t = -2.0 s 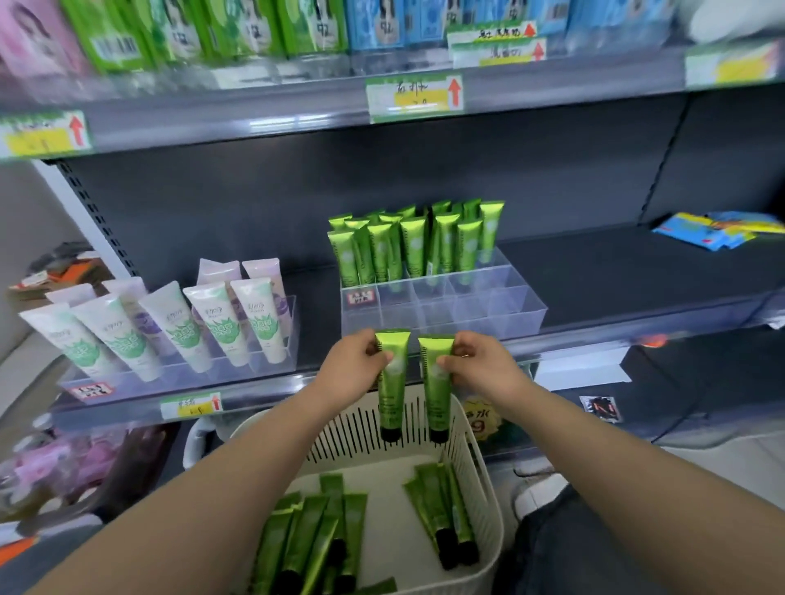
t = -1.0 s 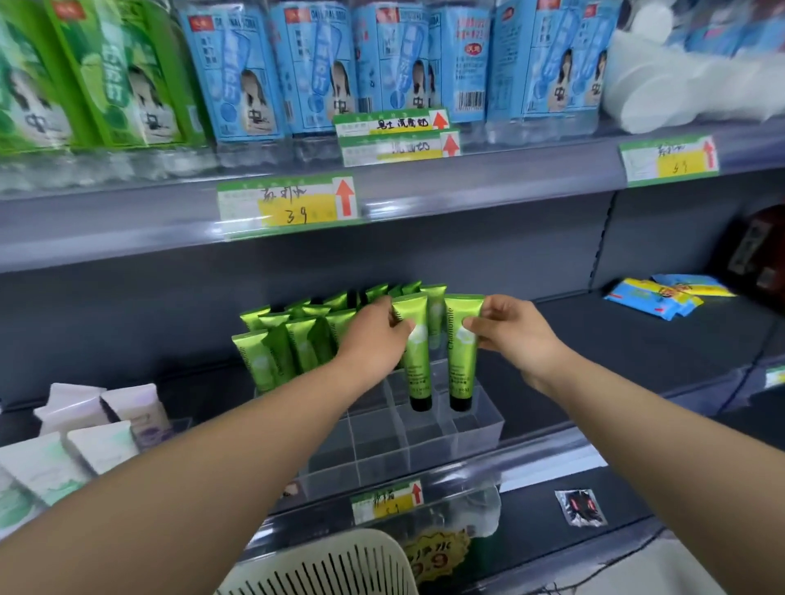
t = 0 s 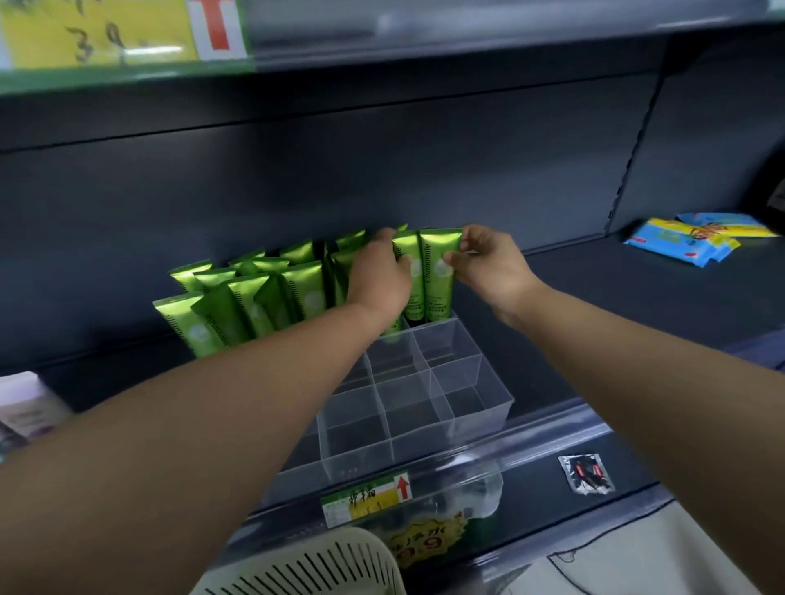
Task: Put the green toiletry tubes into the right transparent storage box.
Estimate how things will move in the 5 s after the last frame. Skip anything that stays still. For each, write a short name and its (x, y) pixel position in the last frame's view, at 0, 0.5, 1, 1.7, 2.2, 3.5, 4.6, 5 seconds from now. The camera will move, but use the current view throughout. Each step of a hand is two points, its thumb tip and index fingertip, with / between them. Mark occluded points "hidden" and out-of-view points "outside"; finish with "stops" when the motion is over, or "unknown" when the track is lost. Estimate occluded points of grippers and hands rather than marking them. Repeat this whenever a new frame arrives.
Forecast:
left hand: (407, 251)/(399, 233) (403, 267)/(397, 242) (392, 271)/(403, 239) (339, 352)/(346, 272) (259, 473)/(242, 356) outside outside outside
right hand: (445, 257)/(460, 255) (444, 273)/(455, 271) (440, 264)/(448, 233) (359, 339)/(392, 261) (249, 476)/(291, 354) outside outside outside

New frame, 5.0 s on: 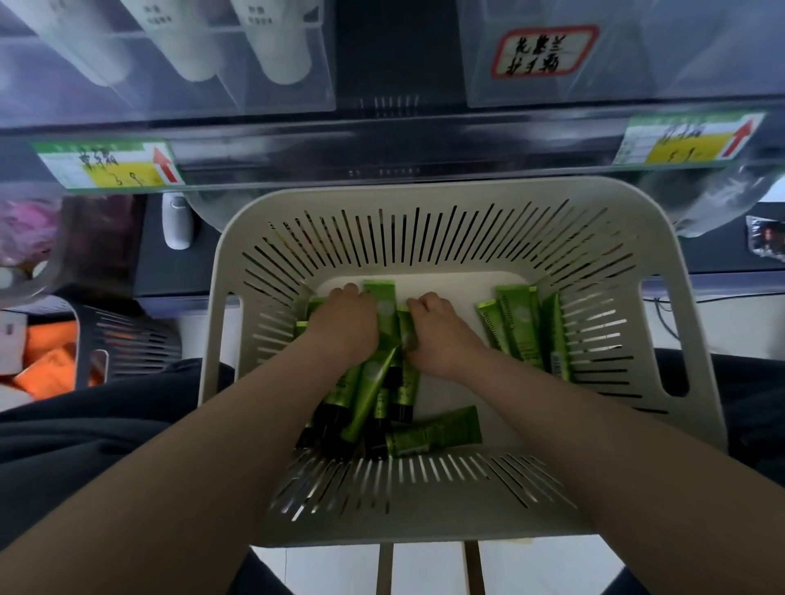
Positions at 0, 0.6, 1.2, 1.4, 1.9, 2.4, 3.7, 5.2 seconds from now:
green tube with black cap: (342, 388) (344, 402) (343, 444) (347, 456) (433, 482) (637, 538) hidden outside
green tube with black cap: (407, 368) (415, 368) (425, 384) (442, 389) (516, 392) (664, 356) outside outside
left hand: (366, 320)/(361, 305) (364, 328)/(364, 310) (362, 340)/(369, 327) (367, 346)/(377, 330) (428, 329)/(441, 308) (531, 277)/(553, 247) unknown
right hand: (403, 352)/(406, 298) (414, 345)/(426, 305) (430, 354)/(433, 333) (444, 358)/(446, 337) (508, 347)/(517, 328) (650, 271)/(657, 258) unknown

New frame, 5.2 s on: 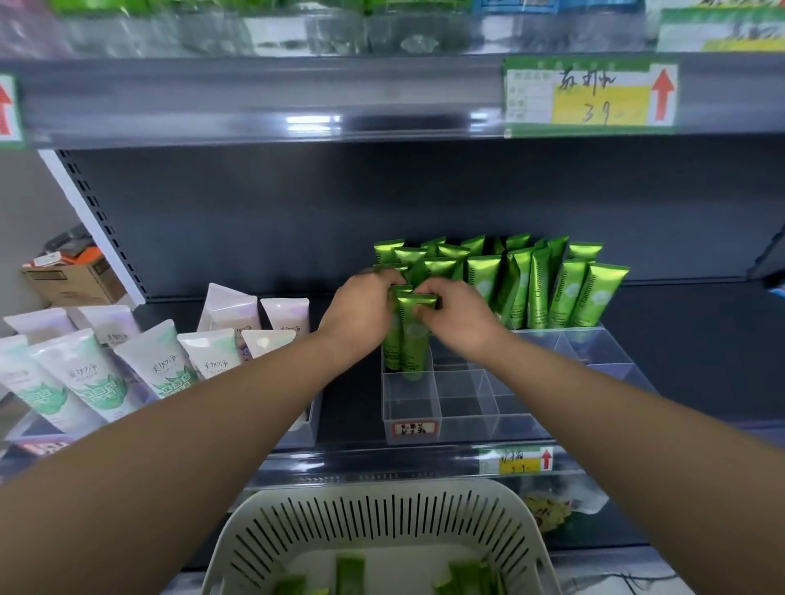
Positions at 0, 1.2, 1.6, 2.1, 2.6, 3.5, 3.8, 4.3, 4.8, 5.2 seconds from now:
left hand: (383, 297)/(402, 279) (394, 401)/(387, 306) (360, 518)/(350, 402) outside/(316, 507) outside outside outside outside outside outside
right hand: (414, 304)/(410, 288) (393, 387)/(411, 293) (382, 501)/(404, 384) outside/(381, 498) outside/(363, 572) outside outside outside outside outside

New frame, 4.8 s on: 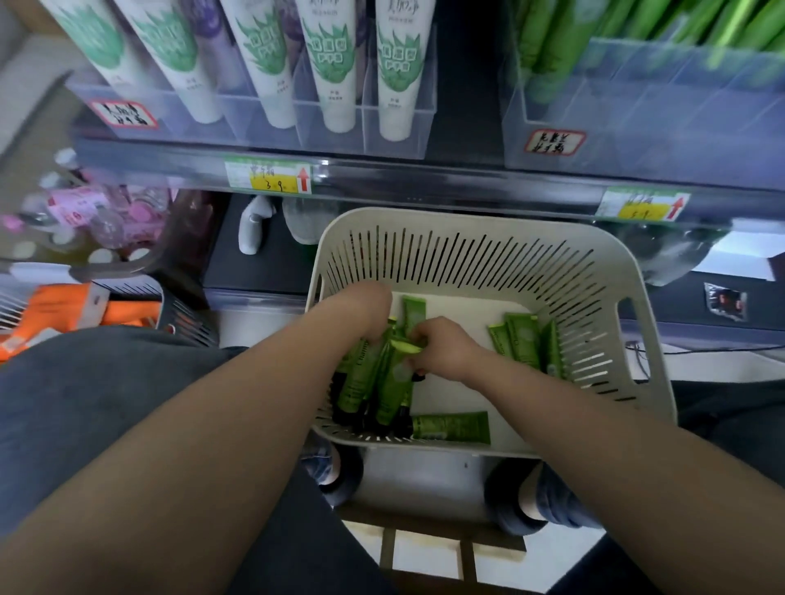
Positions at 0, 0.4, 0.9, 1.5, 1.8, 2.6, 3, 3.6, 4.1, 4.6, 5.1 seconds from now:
green tube with black cap: (359, 378) (380, 374) (485, 330) (624, 209) (680, 119) outside outside (611, 37) (613, 32) (605, 36) (605, 36)
green tube with black cap: (395, 384) (427, 375) (521, 339) (666, 233) (724, 154) outside outside (653, 23) (653, 21) (642, 31) (642, 31)
left hand: (375, 336)/(377, 318) (386, 336)/(395, 323) (482, 286)/(492, 270) (624, 152)/(641, 137) (694, 36)/(706, 5) outside outside outside outside outside outside
right hand: (405, 362)/(408, 344) (440, 359)/(440, 345) (526, 310)/(525, 308) (685, 192)/(686, 193) (752, 94)/(752, 91) outside outside outside outside outside outside

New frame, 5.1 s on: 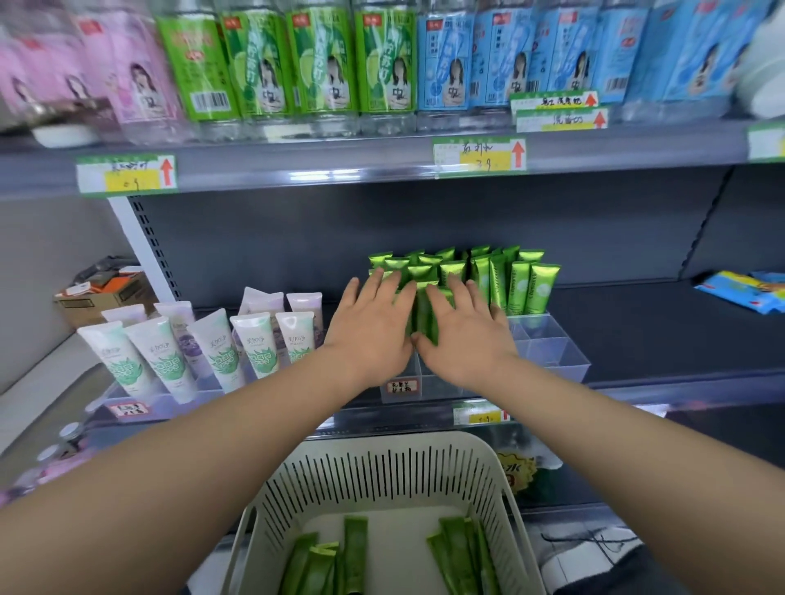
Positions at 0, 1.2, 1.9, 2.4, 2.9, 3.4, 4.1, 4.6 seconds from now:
green tube with black cap: (318, 570) (318, 570) (318, 570) (318, 570) outside outside outside outside
green tube with black cap: (355, 555) (355, 555) (355, 555) (355, 555) (358, 579) outside outside (401, 579)
left hand: (414, 329)/(414, 272) (330, 513)/(334, 451) (324, 534)/(329, 520) (324, 549)/(326, 538) (324, 551)/(328, 544) (325, 557)/(328, 551) (330, 554)/(330, 551) (338, 534)/(348, 534)
right hand: (414, 329)/(430, 279) (359, 514)/(368, 448) (348, 548)/(353, 501) (350, 553)/(355, 523) (345, 554)/(353, 507) (357, 568)/(359, 527) (374, 551)/(379, 534) (390, 522)/(387, 521)

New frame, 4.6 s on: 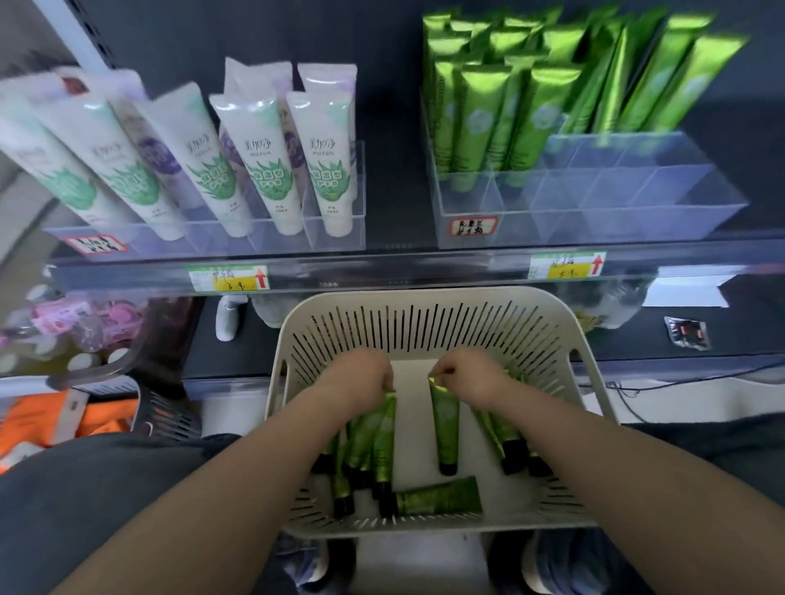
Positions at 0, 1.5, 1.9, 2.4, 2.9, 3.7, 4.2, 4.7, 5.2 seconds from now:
green tube with black cap: (365, 436) (693, 130) (677, 76) (630, 61) (582, 106) (579, 123) (578, 100) stops
green tube with black cap: (445, 424) (710, 157) (704, 96) (668, 66) (617, 103) (607, 115) (611, 95) stops
left hand: (379, 386)/(389, 385) (675, 20)/(689, 18) outside outside (579, 44)/(594, 43) (596, 56)/(605, 32) (610, 84)/outside (560, 158)/(604, 10) (437, 298)/(447, 192)
right hand: (435, 375)/(429, 373) (759, 41)/(727, 59) outside/(720, 1) outside (646, 37)/(623, 40) (627, 70)/(619, 33) (618, 76)/outside (548, 166)/(599, 52) (454, 299)/(477, 204)

